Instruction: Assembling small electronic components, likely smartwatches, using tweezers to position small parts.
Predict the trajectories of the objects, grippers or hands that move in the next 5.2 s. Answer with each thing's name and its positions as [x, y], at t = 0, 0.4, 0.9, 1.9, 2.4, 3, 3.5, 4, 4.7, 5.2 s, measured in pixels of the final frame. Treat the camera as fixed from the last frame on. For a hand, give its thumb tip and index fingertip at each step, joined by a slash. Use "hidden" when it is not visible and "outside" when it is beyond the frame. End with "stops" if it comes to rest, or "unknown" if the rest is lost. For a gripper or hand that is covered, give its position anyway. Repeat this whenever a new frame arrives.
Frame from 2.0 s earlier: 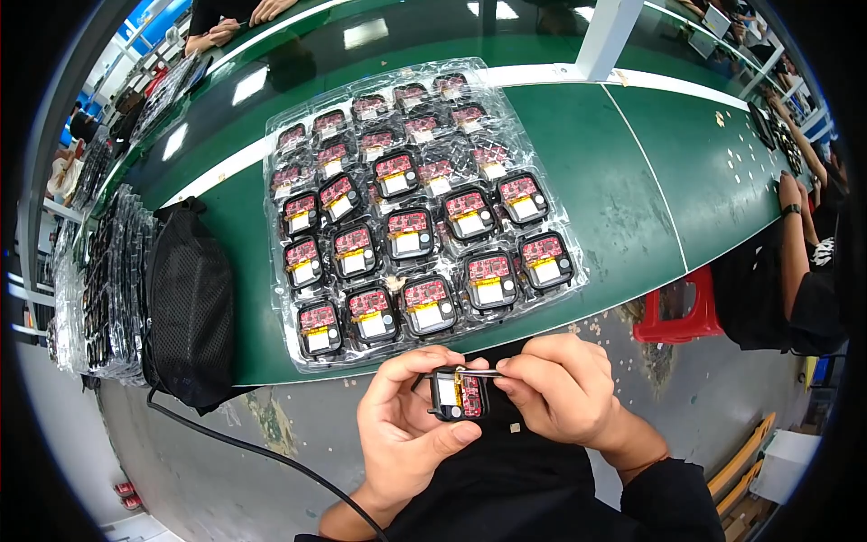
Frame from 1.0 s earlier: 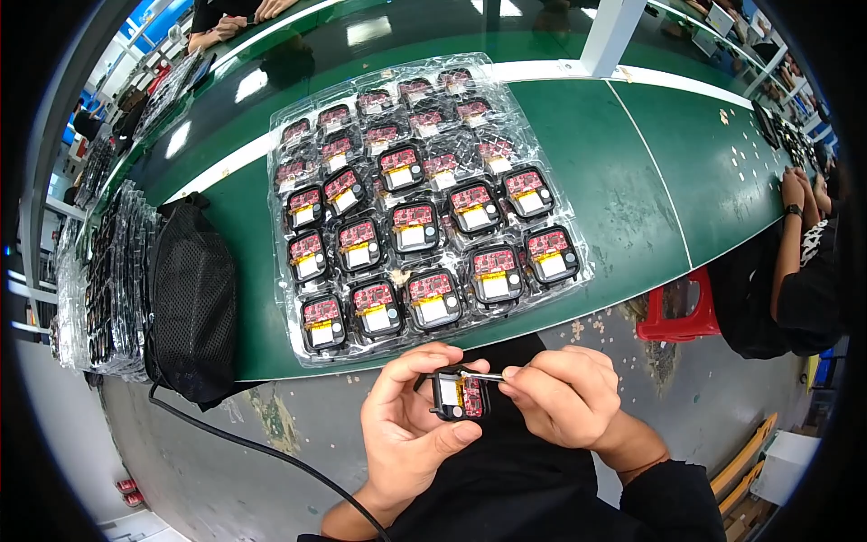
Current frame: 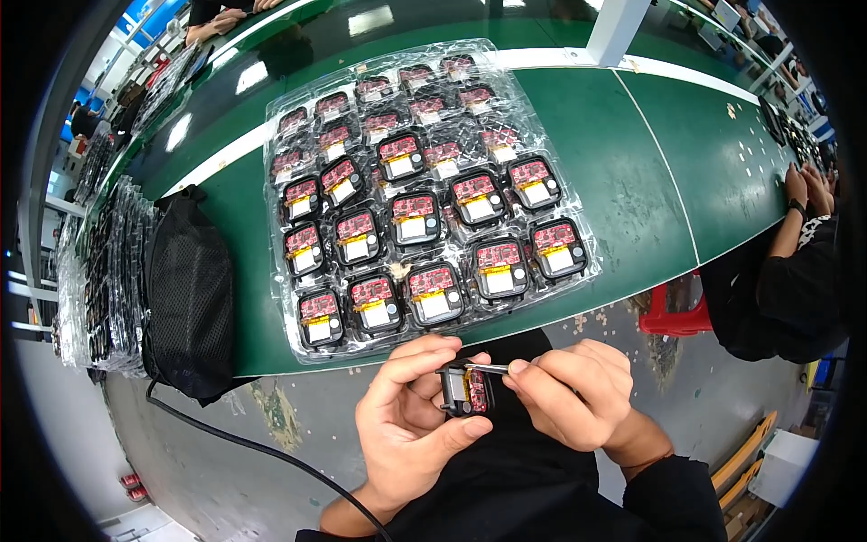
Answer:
metal tweezers: [497, 369] [497, 370] [495, 373] [498, 373] [494, 376] [505, 378] [505, 376] [502, 377] [498, 376] [631, 266]
black smartwatch case with red circuit board: [466, 390] [468, 390] [469, 393] [472, 392] [470, 392] [481, 398] [476, 396] [472, 395] [474, 393] [436, 406]
left hand: [492, 434]/[441, 343] [491, 426]/[451, 352] [492, 429]/[450, 355] [493, 429]/[455, 351] [492, 428]/[448, 358] [501, 435]/[462, 358] [497, 434]/[458, 357] [495, 432]/[453, 357] [498, 429]/[454, 356] [469, 445]/[409, 367]
right hand: [516, 375]/[519, 364] [518, 381]/[520, 368] [500, 381]/[512, 367] [503, 380]/[516, 367] [499, 385]/[510, 372] [508, 385]/[520, 371] [507, 386]/[522, 376] [504, 385]/[516, 372] [501, 386]/[513, 373] [612, 263]/[631, 250]

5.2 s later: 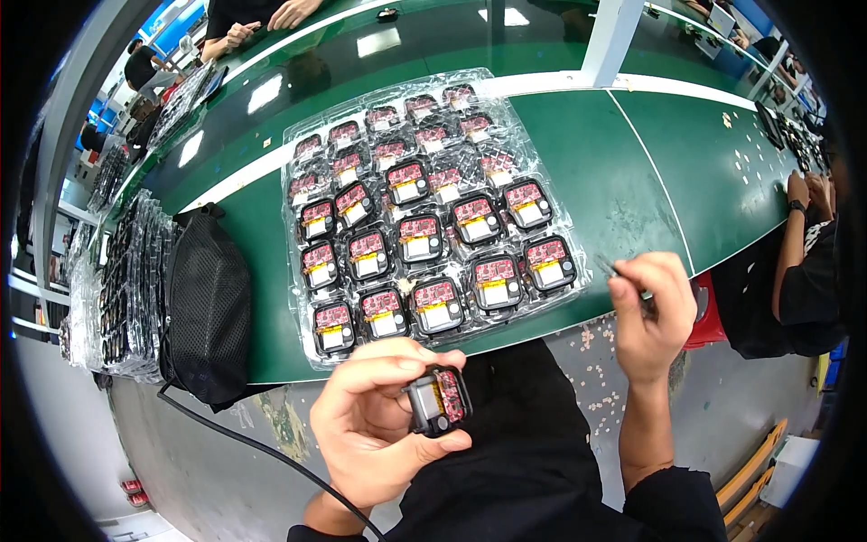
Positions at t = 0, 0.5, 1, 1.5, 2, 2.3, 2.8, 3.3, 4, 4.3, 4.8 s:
metal tweezers: [623, 278] [619, 229] [614, 231] [612, 229] [604, 222] [594, 222] [598, 225] [634, 151] [643, 99] [641, 84] [639, 90]
black smartwatch case with red circuit board: [439, 401] [463, 165] [466, 176] [459, 169] stops
left hand: [469, 442]/[415, 366] [476, 184]/[453, 155] [481, 222]/[457, 173] [447, 188]/[449, 163] [232, 115]/[237, 110] [254, 137]/[268, 130] [266, 145]/[285, 139] [278, 143]/[296, 137] [278, 141]/[297, 138] stops
right hand: [606, 276]/[622, 263] [621, 233]/[625, 226] [617, 238]/[624, 231] [616, 236]/[622, 229] [611, 230]/[614, 221] [605, 228]/[607, 228] [603, 228]/[606, 226] [637, 160]/[646, 163] [643, 101]/[635, 85] [646, 96]/[637, 88] [648, 101]/[631, 80]

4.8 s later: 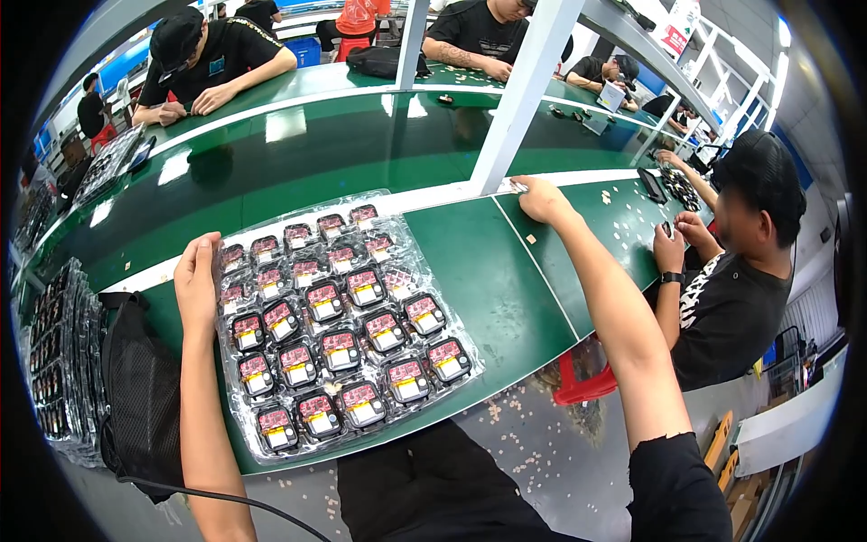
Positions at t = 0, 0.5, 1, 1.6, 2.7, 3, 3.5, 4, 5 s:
metal tweezers: [519, 187] [525, 203] [558, 250] [551, 289] [623, 282] [618, 254] [626, 223] hidden hidden
left hand: [204, 239]/[219, 238] [204, 239]/[218, 239] [200, 239]/[216, 237] [193, 241]/[207, 236] [193, 240]/[206, 236] [177, 247]/[189, 240] [171, 245]/[184, 238] [173, 246]/[187, 241] [166, 256]/[180, 250]
right hand: [527, 196]/[512, 178] [533, 208]/[523, 201] [566, 260]/[549, 247] [564, 293]/[542, 276] [629, 291]/[623, 269] [629, 255]/[627, 239] [629, 233]/[625, 220] [634, 224]/[629, 211] [609, 205]/[603, 184]

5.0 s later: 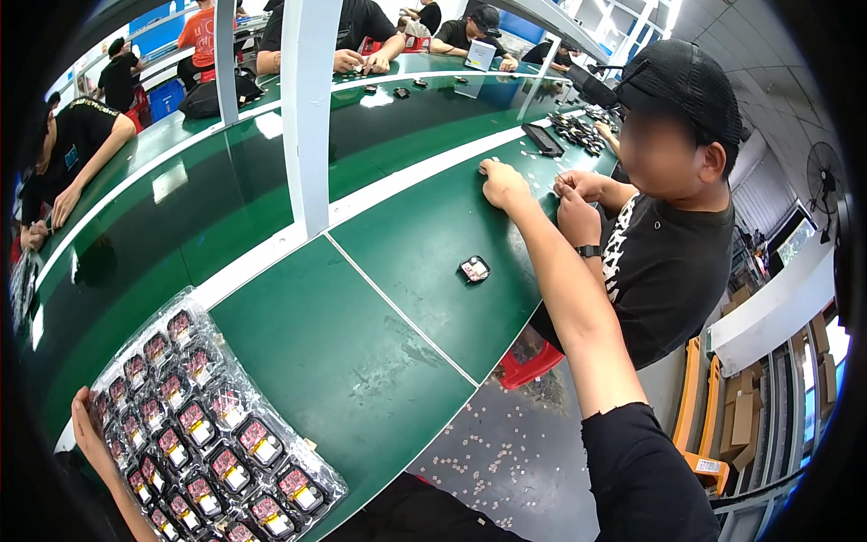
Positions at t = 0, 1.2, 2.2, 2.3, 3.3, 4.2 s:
metal tweezers: hidden [524, 284] [482, 286] [484, 286] [492, 242] outside
black smartwatch case with red circuit board: [474, 270] [474, 270] [478, 271] [479, 270] [485, 234] outside
left hand: [75, 401]/[84, 387] [75, 389]/[84, 374] [73, 383]/[83, 366] [74, 383]/[84, 365] [71, 384]/[81, 368] outside
right hand: [497, 180]/[485, 157] [532, 287]/[511, 277] [472, 290]/[484, 267] [472, 289]/[484, 271] [482, 245]/[486, 225] outside

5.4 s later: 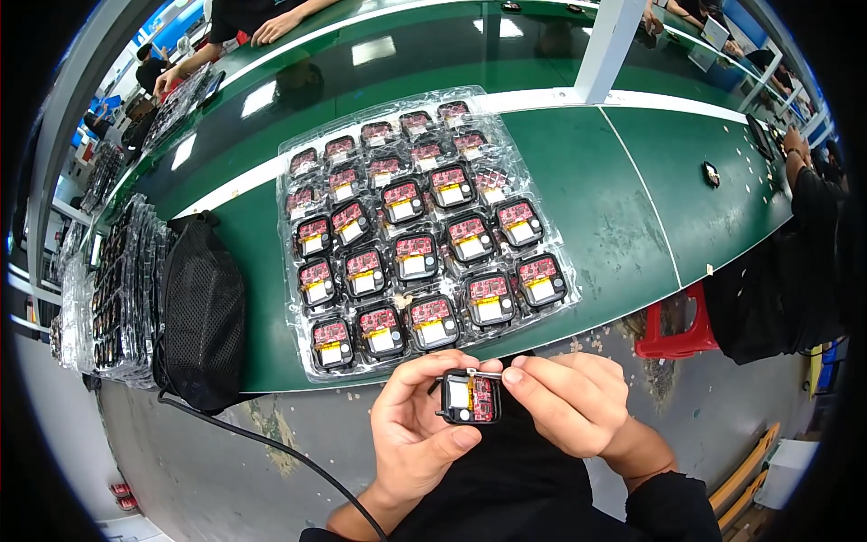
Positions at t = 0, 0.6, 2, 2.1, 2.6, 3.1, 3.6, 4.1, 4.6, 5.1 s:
metal tweezers: [493, 375] [499, 376] [660, 285] [682, 286] [704, 237] [706, 191] [588, 423] [531, 373] [523, 373] [526, 368]
black smartwatch case with red circuit board: [470, 398] [473, 397] [305, 190] stops
black smartwatch case with red circuit board: [710, 173] [710, 173] [710, 173] [710, 173] [710, 173] [697, 185] [539, 390] [499, 387] stops
left hand: [474, 439]/[448, 354] [486, 440]/[454, 359] [306, 198]/[296, 189] [307, 192]/[301, 179] [385, 264]/[348, 208] [528, 425]/[518, 370] [556, 438]/[523, 336] [519, 440]/[482, 348] [518, 440]/[486, 350] [521, 432]/[493, 345]
right hand: [520, 390]/[511, 370] [525, 381]/[517, 367] [660, 294]/[665, 281] [680, 290]/[686, 277] [702, 237]/[717, 223] [702, 193]/[706, 188] [530, 439]/[583, 385] [532, 383]/[542, 356] [532, 380]/[538, 360] [534, 375]/[540, 355]

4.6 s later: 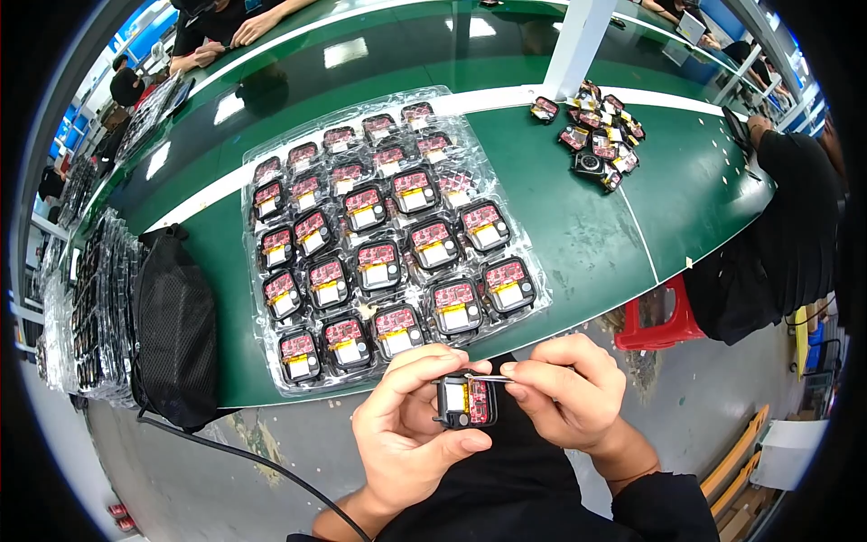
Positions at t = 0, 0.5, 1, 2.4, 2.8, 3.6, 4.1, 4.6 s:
metal tweezers: [496, 379] [498, 374] [486, 375] [553, 259] [556, 259] [553, 258] [547, 265] [596, 242]
black smartwatch case with red circuit board: [467, 401] [469, 399] [467, 392] [441, 144] stops
left hand: [494, 449]/[454, 359] [496, 441]/[461, 353] [490, 433]/[456, 352] [488, 224]/[462, 178] [485, 240]/[459, 172] [180, 174]/[191, 166] [188, 185]/[200, 175] [193, 182]/[209, 171]
right hand: [505, 386]/[510, 366] [508, 381]/[512, 361] [495, 384]/[499, 366] [554, 263]/[559, 250] [557, 263]/[561, 250] [555, 263]/[559, 251] [553, 275]/[557, 257] [597, 249]/[601, 235]

